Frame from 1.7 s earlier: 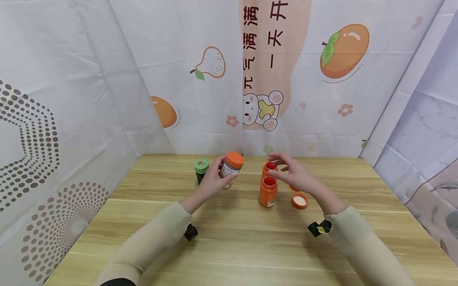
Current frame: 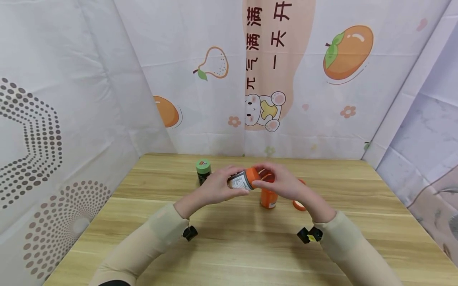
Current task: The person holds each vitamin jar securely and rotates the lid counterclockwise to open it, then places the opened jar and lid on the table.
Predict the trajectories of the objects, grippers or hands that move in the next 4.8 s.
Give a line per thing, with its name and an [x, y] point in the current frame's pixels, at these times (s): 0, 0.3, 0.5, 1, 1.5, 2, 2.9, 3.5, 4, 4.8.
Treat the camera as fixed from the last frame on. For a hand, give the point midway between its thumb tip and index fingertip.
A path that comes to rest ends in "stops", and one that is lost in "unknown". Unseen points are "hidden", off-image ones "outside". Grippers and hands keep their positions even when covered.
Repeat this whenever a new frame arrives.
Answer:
orange jar lid: [253, 176] [253, 177] [252, 178] [254, 180] [256, 181] [256, 184] stops
right hand: [250, 177] [250, 179] [250, 180] [251, 182] [254, 183] stops

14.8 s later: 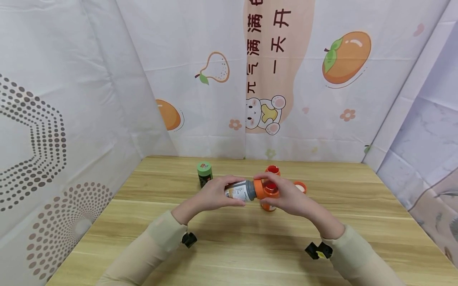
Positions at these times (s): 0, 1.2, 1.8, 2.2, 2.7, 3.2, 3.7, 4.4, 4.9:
gray vitamin jar with white label: [238, 191] [225, 187] [220, 180] [222, 176] [226, 173] [228, 173] [230, 173] stops
orange jar lid: [259, 189] [252, 186] [243, 186] [242, 187] [242, 189] [240, 192] [238, 196] [238, 200] [238, 201]
left hand: [245, 194] [227, 190] [222, 183] [224, 176] [226, 170] [228, 169] [229, 170] stops
right hand: [256, 192] [248, 188] [239, 187] [240, 188] [240, 190] [238, 194] [236, 199] [236, 203] [236, 203]

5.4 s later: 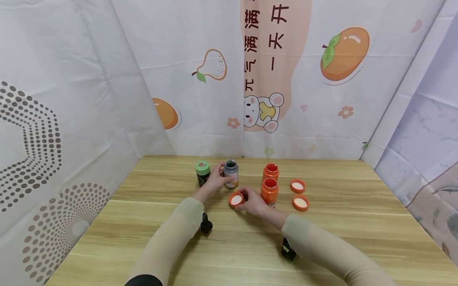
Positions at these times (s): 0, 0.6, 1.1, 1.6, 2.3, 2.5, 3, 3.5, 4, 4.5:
left hand: [230, 171] [227, 171] [217, 180] [207, 186] [201, 186] [198, 185] [192, 182] [195, 177] [202, 176] [203, 177]

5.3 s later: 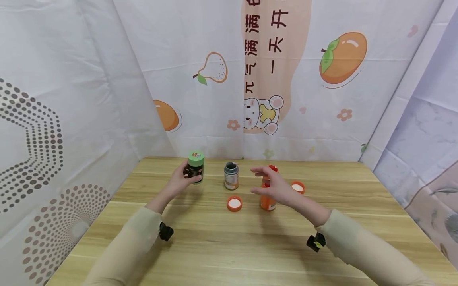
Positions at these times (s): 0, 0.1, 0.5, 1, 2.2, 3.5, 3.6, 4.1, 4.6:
black vitamin jar with green lid: [195, 168] [196, 166] [205, 176] [216, 184] [221, 192] [227, 195] [228, 195] [229, 199] [227, 195]
left hand: [196, 168] [196, 168] [205, 178] [217, 190] [223, 199] [229, 203] [229, 205] [229, 207] [230, 202]
right hand: [250, 181] [250, 179] [247, 177] [239, 172] [231, 186] [237, 192] [237, 194] [238, 199] [237, 190]

